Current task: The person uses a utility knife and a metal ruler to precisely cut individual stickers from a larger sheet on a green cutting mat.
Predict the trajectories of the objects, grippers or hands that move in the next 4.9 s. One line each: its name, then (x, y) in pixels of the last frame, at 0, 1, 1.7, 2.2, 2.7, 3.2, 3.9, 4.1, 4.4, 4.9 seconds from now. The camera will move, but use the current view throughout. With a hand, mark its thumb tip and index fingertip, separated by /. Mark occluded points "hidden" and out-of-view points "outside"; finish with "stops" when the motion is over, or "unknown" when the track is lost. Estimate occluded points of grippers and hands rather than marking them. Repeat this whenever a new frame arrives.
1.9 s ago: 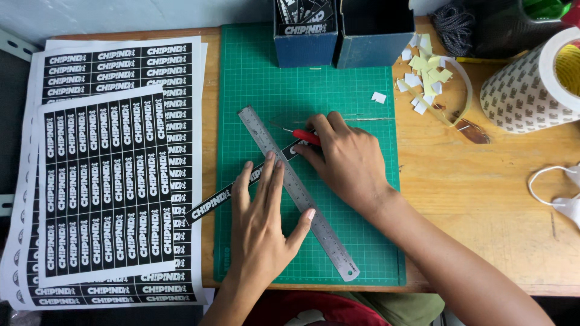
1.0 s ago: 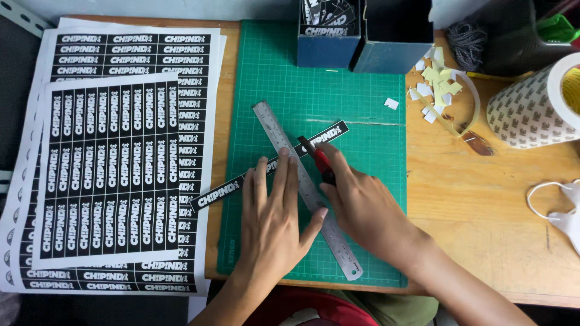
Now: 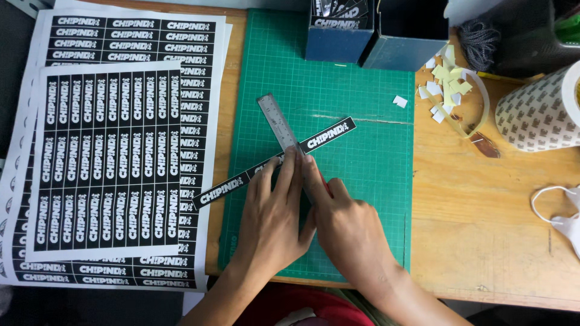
metal ruler: (295, 154) (310, 196) (311, 200) (311, 200) (301, 182) (293, 186) (289, 208) (288, 208) (285, 204) (287, 199)
red utility knife: (323, 183) (366, 192) (379, 197) (379, 197) (379, 197) (379, 197) (368, 178) (337, 137) (321, 134) (321, 134)
black sticker strip: (275, 163) (275, 169) (254, 176) (249, 177) (246, 180) (273, 178) (276, 170) (277, 170) (275, 166) (276, 165)
single black sticker: hidden (332, 141) (333, 137) (358, 16) hidden hidden hidden hidden hidden hidden
left hand: (318, 205)/(303, 155) (310, 193)/(296, 170) (242, 196)/(231, 169) (239, 189)/(237, 173) (263, 226)/(247, 195) (285, 226)/(271, 188) (301, 223)/(279, 184) (301, 220)/(278, 184) (302, 218)/(275, 185) (302, 217)/(277, 178)
right hand: (329, 203)/(307, 158) (386, 214)/(370, 176) (353, 124)/(357, 124) (376, 28)/(387, 17) (328, 236)/(330, 203) (319, 236)/(319, 217) (356, 186)/(369, 172) (330, 141)/(336, 130) (293, 151)/(317, 123) (296, 151)/(317, 127)

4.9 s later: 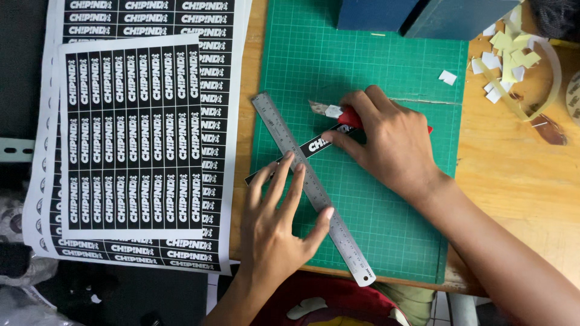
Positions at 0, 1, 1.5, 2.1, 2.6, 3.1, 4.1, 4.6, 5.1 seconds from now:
metal ruler: (313, 188) (314, 190) (315, 193) (314, 193) (314, 193) (314, 192) (310, 192) (310, 195) (306, 211)
red utility knife: (353, 118) (355, 120) (354, 121) (354, 122) (353, 123) (354, 122) (315, 175) (324, 193) (395, 147)
black sticker strip: (302, 151) (303, 153) (302, 155) (301, 155) (301, 154) (302, 153) (299, 157) (261, 177) (269, 176)
left hand: (329, 208)/(303, 166) (331, 210)/(304, 168) (332, 211)/(304, 170) (330, 210)/(304, 168) (328, 210)/(302, 169) (329, 209)/(303, 168) (324, 213)/(301, 170) (323, 211)/(301, 169) (312, 208)/(295, 195)
right hand: (323, 135)/(347, 108) (322, 136)/(347, 112) (323, 137)/(347, 111) (323, 137)/(347, 111) (322, 137)/(346, 111) (324, 137)/(344, 108) (325, 201)/(318, 158) (337, 231)/(331, 185) (385, 165)/(398, 129)

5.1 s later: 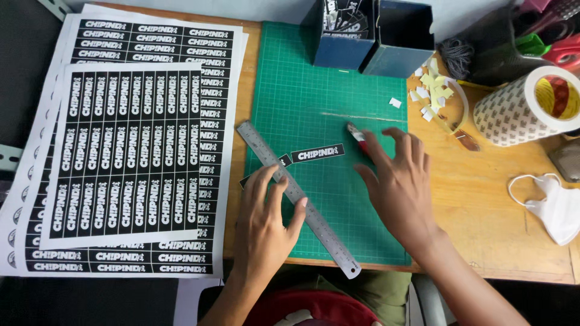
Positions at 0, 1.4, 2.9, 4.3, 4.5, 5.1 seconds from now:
metal ruler: (298, 198) (301, 196) (330, 170) (330, 170) (330, 170) (342, 172)
red utility knife: (364, 145) (386, 162) stops
small sheet of black stickers: (127, 154) (127, 154) (127, 154) (251, 197) (249, 192) (255, 192)
black sticker strip: (266, 170) (281, 161) (363, 6) hidden hidden hidden
single black sticker: (318, 153) (362, 10) hidden hidden hidden hidden
left hand: (303, 196)/(288, 187) (300, 196)/(291, 175) (216, 167)/(219, 154) (300, 207)/(280, 164) (294, 211)/(280, 162) (297, 215)/(287, 162)
right hand: (357, 165)/(365, 134) (390, 12)/(392, 11) outside (353, 209)/(360, 178) (337, 243)/(352, 193) (376, 228)/(384, 224)

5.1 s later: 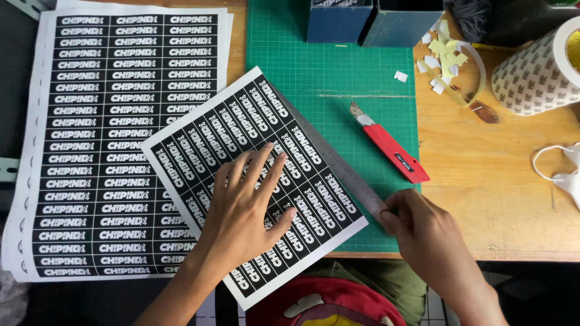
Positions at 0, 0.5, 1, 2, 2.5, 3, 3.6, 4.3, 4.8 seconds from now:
metal ruler: (337, 163) (311, 155) (308, 175) (323, 147) (325, 143) (327, 141) (326, 137) (325, 134) (327, 132)
red utility knife: (391, 146) (391, 146) (381, 149) (342, 88) (335, 97) (330, 102) (326, 123) (323, 127) (322, 128)
small sheet of black stickers: (255, 187) (270, 189) (275, 196) (277, 179) (283, 178) stops
left hand: (296, 209)/(282, 154) (313, 208)/(284, 161) (317, 191)/(287, 140) (327, 177)/(288, 118) (323, 173)/(287, 114) (323, 171)/(285, 111) (329, 175)/(284, 118) (328, 175)/(283, 111) (327, 174)/(282, 108)
right hand: (383, 218)/(391, 213) (362, 226)/(369, 230) (382, 164)/(397, 150) (333, 99)/(344, 88) (328, 103)/(341, 94) (329, 110)/(337, 95) (311, 145)/(329, 115) (309, 157)/(328, 121) (311, 157)/(327, 124)

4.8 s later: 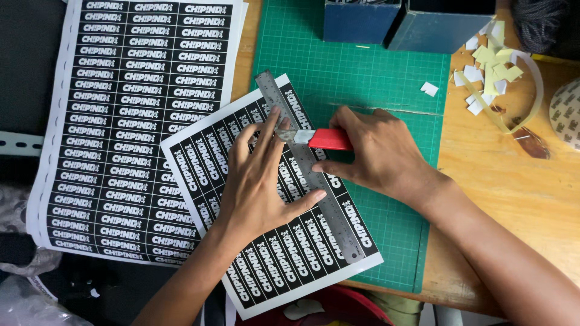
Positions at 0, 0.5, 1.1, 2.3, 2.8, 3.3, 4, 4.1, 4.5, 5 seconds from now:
right hand: (315, 168)/(338, 134) (314, 168)/(338, 135) (315, 168)/(338, 134) (313, 168)/(338, 136) (320, 174)/(344, 135) (328, 182)/(342, 140) stops

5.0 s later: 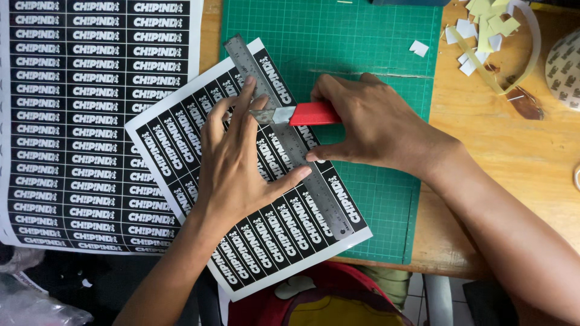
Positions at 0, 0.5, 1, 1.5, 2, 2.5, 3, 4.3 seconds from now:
red utility knife: (315, 113) (315, 115) (317, 116) (312, 117) (312, 115) (311, 116) (341, 69) (264, 72)
left hand: (310, 170)/(263, 96) (310, 170)/(263, 95) (310, 171)/(263, 97) (311, 171)/(262, 99) (311, 191)/(267, 113) (319, 194)/(268, 105) (311, 174)/(271, 117) (315, 175)/(261, 69)
right hand: (309, 159)/(325, 111) (311, 160)/(325, 111) (312, 160)/(325, 115) (310, 161)/(326, 118) (308, 163)/(326, 116) (309, 163)/(323, 114) (322, 100)/(340, 81) (275, 88)/(261, 53)

